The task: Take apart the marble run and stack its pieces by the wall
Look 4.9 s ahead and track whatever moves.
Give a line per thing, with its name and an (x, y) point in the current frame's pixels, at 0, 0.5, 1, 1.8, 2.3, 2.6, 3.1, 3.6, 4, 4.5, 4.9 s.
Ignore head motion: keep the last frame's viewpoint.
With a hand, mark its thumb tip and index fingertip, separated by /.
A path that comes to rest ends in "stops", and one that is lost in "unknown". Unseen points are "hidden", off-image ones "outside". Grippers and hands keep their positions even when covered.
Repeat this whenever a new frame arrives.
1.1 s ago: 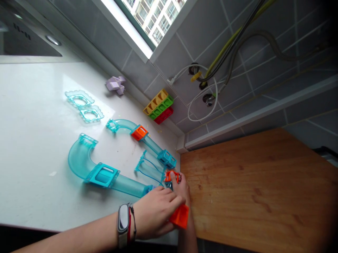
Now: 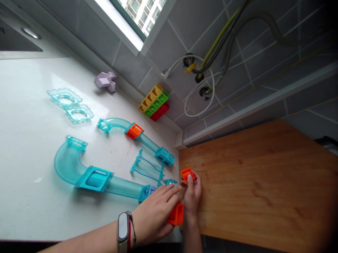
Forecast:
orange cube block: (177, 214) (168, 167) (199, 118) (182, 108) (181, 108) (172, 95) (180, 110) (181, 113) (182, 114) stops
orange cube block: (187, 176) (198, 156) (215, 130) (201, 126) (203, 125) (206, 126) (195, 124) (193, 124) stops
left hand: (173, 224)/(181, 206) (175, 176)/(173, 161) (199, 128)/(204, 110) (187, 114)/(184, 110) (185, 116)/(183, 105) (175, 105)/(173, 91) (182, 118)/(185, 104) (183, 121)/(186, 108) (184, 123)/(187, 109) (183, 124)/(186, 110) (188, 126)/(187, 110)
right hand: (191, 176)/(191, 172) (203, 160)/(199, 153) (222, 134)/(220, 127) (213, 127)/(201, 120) (208, 125)/(202, 123) (210, 126)/(204, 125) (197, 124)/(192, 123) (194, 123)/(190, 125) (194, 123)/(189, 124) stops

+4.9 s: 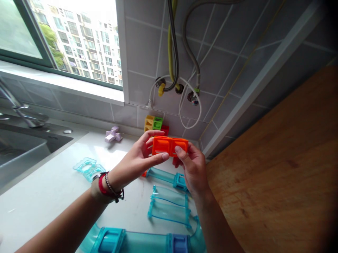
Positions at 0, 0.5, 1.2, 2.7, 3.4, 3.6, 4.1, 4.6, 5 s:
orange cube block: (162, 145) (154, 147) (147, 150) (146, 153) (147, 151) (143, 146) (144, 147) (145, 143) (146, 145)
orange cube block: (179, 147) (171, 149) (157, 148) (152, 156) (153, 155) (150, 150) (150, 152) (153, 146) (153, 147)
orange cube block: (145, 174) (145, 174) (145, 174) (144, 167) (142, 168) (138, 162) (140, 164) (141, 160) (145, 161)
straight teal track with blue cubes: (171, 179) (171, 179) (157, 175) (167, 176) (156, 178) (158, 177) (154, 181) (116, 206) (116, 206)
small curved teal track: (126, 168) (126, 168) (126, 168) (126, 168) (126, 168) (123, 164) (132, 168) (141, 172) (143, 170)
left hand: (169, 156)/(166, 135) (167, 155)/(163, 138) (153, 144)/(150, 145) (152, 153)/(148, 151) (152, 150)/(149, 147) (149, 146)/(146, 144) (149, 145)/(146, 145) (149, 141)/(148, 143) (148, 141)/(148, 144)
right hand: (177, 147)/(176, 148) (169, 150)/(168, 149) (150, 184)/(154, 165) (152, 176)/(151, 165) (153, 175)/(154, 167) (156, 173)/(159, 166) (155, 176)/(155, 165) (142, 167)/(145, 154) (144, 169)/(152, 157)

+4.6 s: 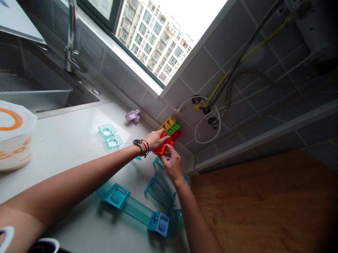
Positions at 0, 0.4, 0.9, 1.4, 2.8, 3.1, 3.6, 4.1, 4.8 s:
orange cube block: (164, 136) (164, 138) (165, 140) (163, 140) (164, 139) (164, 140) (164, 139) (165, 139) (159, 142)
orange cube block: (170, 142) (169, 143) (169, 146) (167, 146) (169, 146) (168, 146) (168, 146) (168, 146) (163, 148)
orange cube block: (161, 149) (164, 151) (164, 154) (164, 154) (165, 155) (164, 155) (164, 156) (176, 158) (178, 179)
small curved teal track: (139, 157) (142, 157) (145, 156) (148, 155) (155, 153) (155, 153) (155, 153) (157, 150) (149, 151)
left hand: (169, 137)/(165, 138) (169, 136)/(165, 139) (171, 140)/(165, 142) (169, 140)/(164, 142) (170, 139)/(165, 142) (169, 138)/(164, 141) (170, 138)/(165, 141) (170, 136)/(164, 139) (163, 139)/(158, 142)
right hand: (159, 154)/(163, 145) (161, 157)/(168, 151) (159, 160)/(166, 155) (162, 160)/(167, 154) (163, 161)/(168, 155) (162, 161)/(167, 155) (163, 162)/(167, 156) (174, 161)/(179, 158) (178, 181)/(180, 176)

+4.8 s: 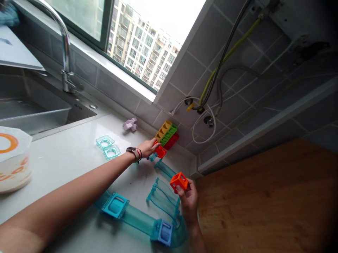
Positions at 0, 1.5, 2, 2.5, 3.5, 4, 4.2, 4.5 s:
orange cube block: (157, 148) (171, 148) (174, 155) (184, 161) (187, 167) (187, 170) stops
orange cube block: (162, 153) (177, 155) (180, 162) (191, 170) (193, 177) (192, 180) stops
orange cube block: (179, 183) (185, 189) (181, 196) (197, 187) (198, 190) stops
small curved teal track: (147, 157) (155, 167) stops
left hand: (161, 144)/(157, 147) (178, 147)/(174, 143) (180, 150)/(177, 155) (191, 157)/(185, 155) (193, 165)/(187, 162) (192, 168)/(188, 165) (192, 171)/(190, 163) (188, 180)/(195, 160)
right hand: (178, 185)/(181, 180) (186, 194)/(186, 186) (180, 203)/(184, 189) (203, 192)/(198, 183) (202, 192)/(197, 186) (200, 191)/(196, 185) (200, 192)/(196, 185) (190, 193)/(197, 182)

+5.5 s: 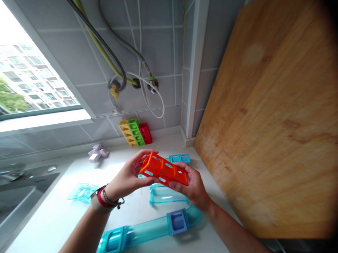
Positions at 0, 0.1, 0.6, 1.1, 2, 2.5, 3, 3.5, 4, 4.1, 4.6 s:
orange cube block: (152, 165) (151, 165) (157, 164) (146, 146) (146, 183) (156, 180) (154, 183) (155, 183) (150, 182) (149, 182) hidden
orange cube block: (166, 171) (166, 171) (170, 175) (153, 162) (152, 168) (161, 177) (159, 181) (159, 180) (155, 181) (154, 180) (151, 182)
orange cube block: (181, 176) (181, 176) (182, 184) (159, 178) (159, 153) (168, 174) (165, 179) (165, 178) (161, 179) (160, 177) (156, 187)
left hand: (158, 181)/(157, 154) (158, 182)/(157, 154) (162, 188)/(162, 157) (145, 161)/(153, 153) (156, 171)/(157, 160) (166, 188)/(159, 176) (168, 197)/(155, 181) (168, 196)/(155, 180) (159, 195)/(152, 178) (158, 193)/(152, 177) (151, 182)/(160, 178)
right hand: (170, 184)/(172, 166) (170, 184)/(173, 167) (179, 175)/(172, 166) (188, 163)/(175, 163) (184, 167)/(174, 169) (175, 183)/(174, 170) (174, 186)/(177, 170) (175, 184)/(178, 169) (183, 175)/(177, 171) (184, 174)/(178, 171) (180, 176)/(174, 177)

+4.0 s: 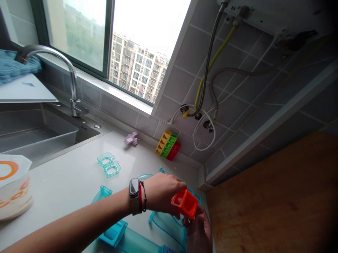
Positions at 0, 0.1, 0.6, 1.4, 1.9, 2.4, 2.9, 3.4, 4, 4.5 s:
orange cube block: (177, 200) (177, 198) hidden hidden hidden (183, 166) (180, 166) (165, 164) (176, 165) (178, 162)
orange cube block: (183, 202) (182, 201) (181, 200) (182, 201) (184, 190) (190, 162) (185, 161) (172, 156) (181, 159) (182, 157)
orange cube block: (190, 204) (189, 203) (184, 208) (190, 203) (191, 192) (196, 157) (190, 156) (178, 149) (187, 154) (187, 153)
left hand: (181, 218)/(181, 197) (180, 215)/(181, 196) (181, 201)/(191, 203) (183, 208)/(192, 194) (178, 200)/(195, 170) (168, 244)/(176, 208) (167, 241)/(173, 208) (167, 242)/(174, 207) (165, 244)/(175, 209) (168, 252)/(175, 217)
right hand: (201, 216)/(192, 207) (202, 216)/(193, 207) (200, 215)/(188, 209) (187, 221)/(198, 198) (181, 200)/(187, 188) (188, 164)/(192, 160) (186, 159)/(186, 158) (173, 158)/(176, 154) (181, 161)/(184, 158) (183, 156)/(184, 156)

